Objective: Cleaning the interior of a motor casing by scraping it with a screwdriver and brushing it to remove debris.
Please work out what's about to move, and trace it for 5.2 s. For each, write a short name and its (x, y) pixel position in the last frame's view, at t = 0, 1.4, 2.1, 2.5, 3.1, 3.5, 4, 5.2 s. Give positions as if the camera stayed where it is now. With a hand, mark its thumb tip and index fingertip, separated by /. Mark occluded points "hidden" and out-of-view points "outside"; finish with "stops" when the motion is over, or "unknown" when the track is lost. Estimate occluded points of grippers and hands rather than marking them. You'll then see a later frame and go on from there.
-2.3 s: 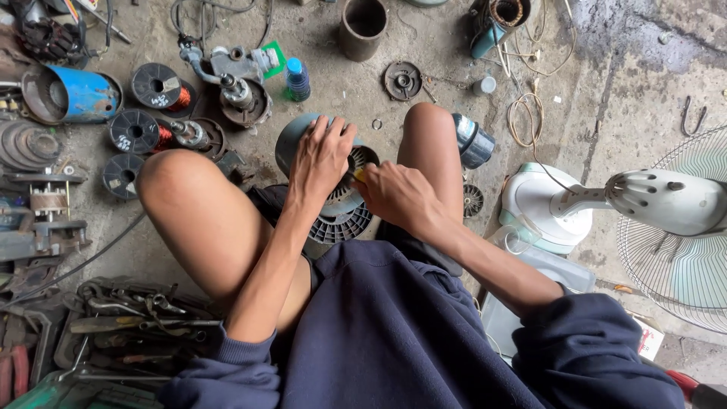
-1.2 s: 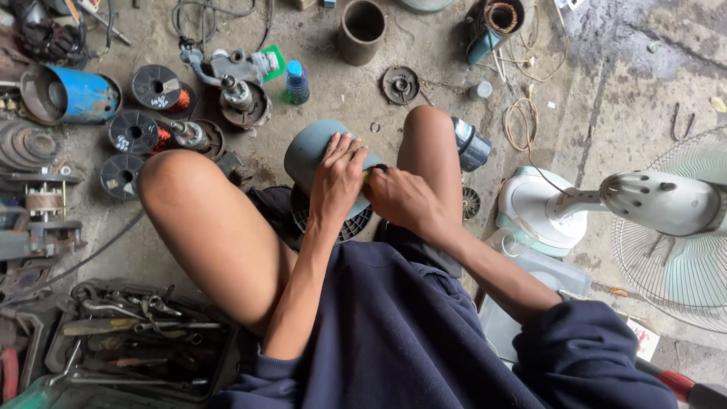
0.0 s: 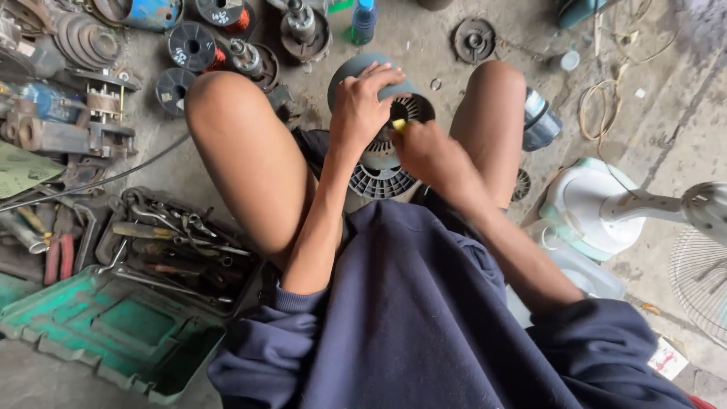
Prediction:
blue-grey cylindrical motor casing: (381, 105) (380, 113) (384, 120) (387, 121) (387, 121) (385, 122) (389, 126) (380, 126)
yellow-handled wire brush: (398, 123) hidden (433, 146) (434, 146) (426, 144) (412, 133) (418, 135) (408, 145)
left hand: (400, 91)/(401, 73) (402, 104)/(408, 89) (401, 113)/(409, 98) (400, 114)/(409, 97) (394, 117)/(410, 94) (393, 112)/(409, 90) (397, 111)/(411, 89) (387, 119)/(403, 90)
right hand: (399, 132)/(418, 143) (409, 147)/(417, 135) (440, 156)/(454, 154) (456, 165)/(453, 153) (428, 161)/(445, 158) (424, 151)/(431, 144) (414, 149)/(439, 148) (406, 156)/(427, 156)

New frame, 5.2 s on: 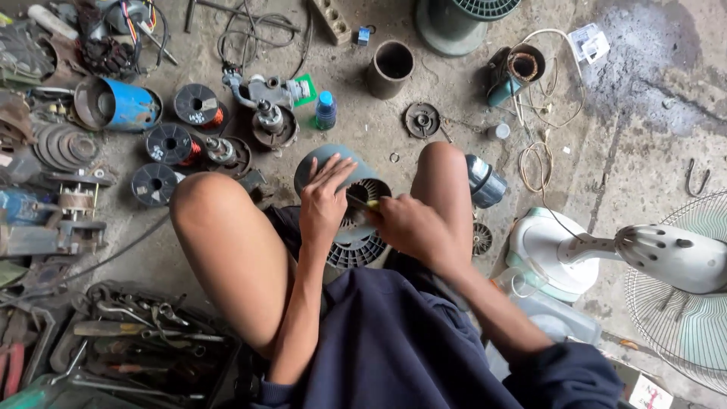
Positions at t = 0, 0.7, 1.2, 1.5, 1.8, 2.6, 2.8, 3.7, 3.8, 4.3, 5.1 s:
blue-grey cylindrical motor casing: (341, 190) (342, 192) (342, 191) (346, 190) (346, 189) (347, 187) (346, 190) (341, 174) stops
yellow-handled wire brush: (368, 203) (360, 203) (382, 222) (374, 211) (370, 208) (384, 219) (364, 208) (367, 202) (366, 202) (371, 206) (406, 209)
left hand: (346, 183)/(356, 159) (349, 188)/(359, 165) (348, 189)/(358, 165) (348, 188)/(359, 165) (351, 188)/(358, 166) (353, 180)/(360, 163) (354, 182)/(361, 164) (345, 177)/(349, 154) (348, 172)/(351, 152) (354, 176)/(361, 160) (352, 164)/(353, 147)
right hand: (367, 213)/(386, 211) (356, 215)/(373, 216) (388, 231)/(403, 256) (377, 222)/(390, 244) (373, 219)/(382, 241) (383, 225)/(389, 245) (364, 218)/(372, 243) (370, 213)/(389, 214) (371, 204)/(390, 204) (370, 214)/(389, 211) (432, 222)/(436, 215)

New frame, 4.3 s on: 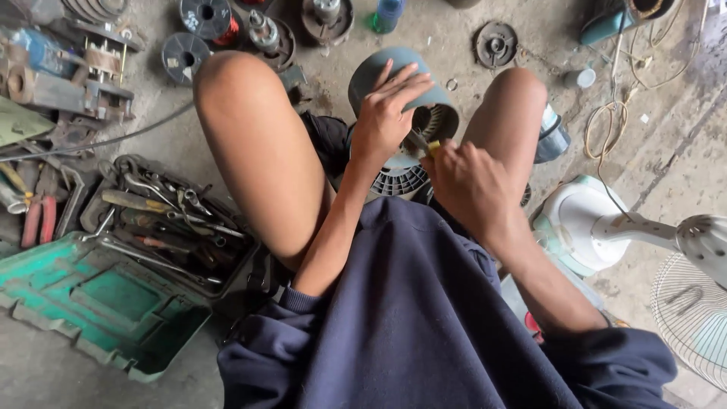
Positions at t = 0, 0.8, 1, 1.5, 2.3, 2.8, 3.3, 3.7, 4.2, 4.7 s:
yellow-handled wire brush: (426, 145) (467, 158) (459, 163) (465, 154) (432, 135) (431, 133) (421, 118) (432, 138) (424, 125) (446, 138)
left hand: (414, 105)/(429, 86) (415, 89)/(424, 67) (413, 89)/(425, 70) (416, 91)/(428, 70) (420, 101)/(431, 81) (418, 101)/(432, 78) (419, 105)/(431, 85) (415, 106)/(431, 85) (427, 101)/(434, 79) (422, 102)/(432, 81)
right hand: (423, 154)/(445, 155) (495, 180)/(500, 172) (490, 178)/(492, 170) (512, 151)/(511, 147) (433, 145)/(452, 149) (436, 147)/(457, 154) (427, 139)/(443, 137) (433, 151)/(453, 153) (427, 143)/(449, 141) (457, 149)/(476, 160)

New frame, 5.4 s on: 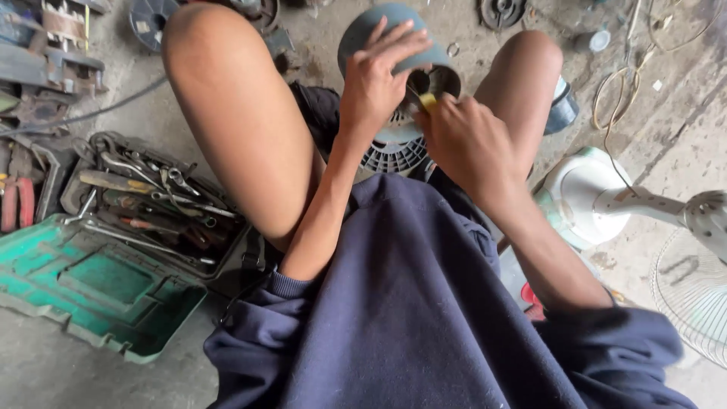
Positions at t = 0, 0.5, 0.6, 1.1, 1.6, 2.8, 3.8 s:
blue-grey cylindrical motor casing: (396, 68) (402, 69) (404, 71) (404, 65) (402, 60) (404, 73) (425, 106)
yellow-handled wire brush: (423, 100) (457, 118) (438, 118) (416, 84) (448, 103) (427, 124) (437, 168)
left hand: (410, 61)/(424, 36) (416, 62)/(426, 37) (422, 64)/(428, 39) (422, 63)/(432, 41) (412, 65)/(425, 41) (421, 99)/(444, 88) (474, 57)/(437, 56)
right hand: (426, 114)/(448, 118) (461, 131)/(488, 158) (446, 128)/(465, 139) (421, 101)/(431, 103) (446, 115)/(457, 136) (423, 139)/(436, 146) (433, 174)/(434, 186)

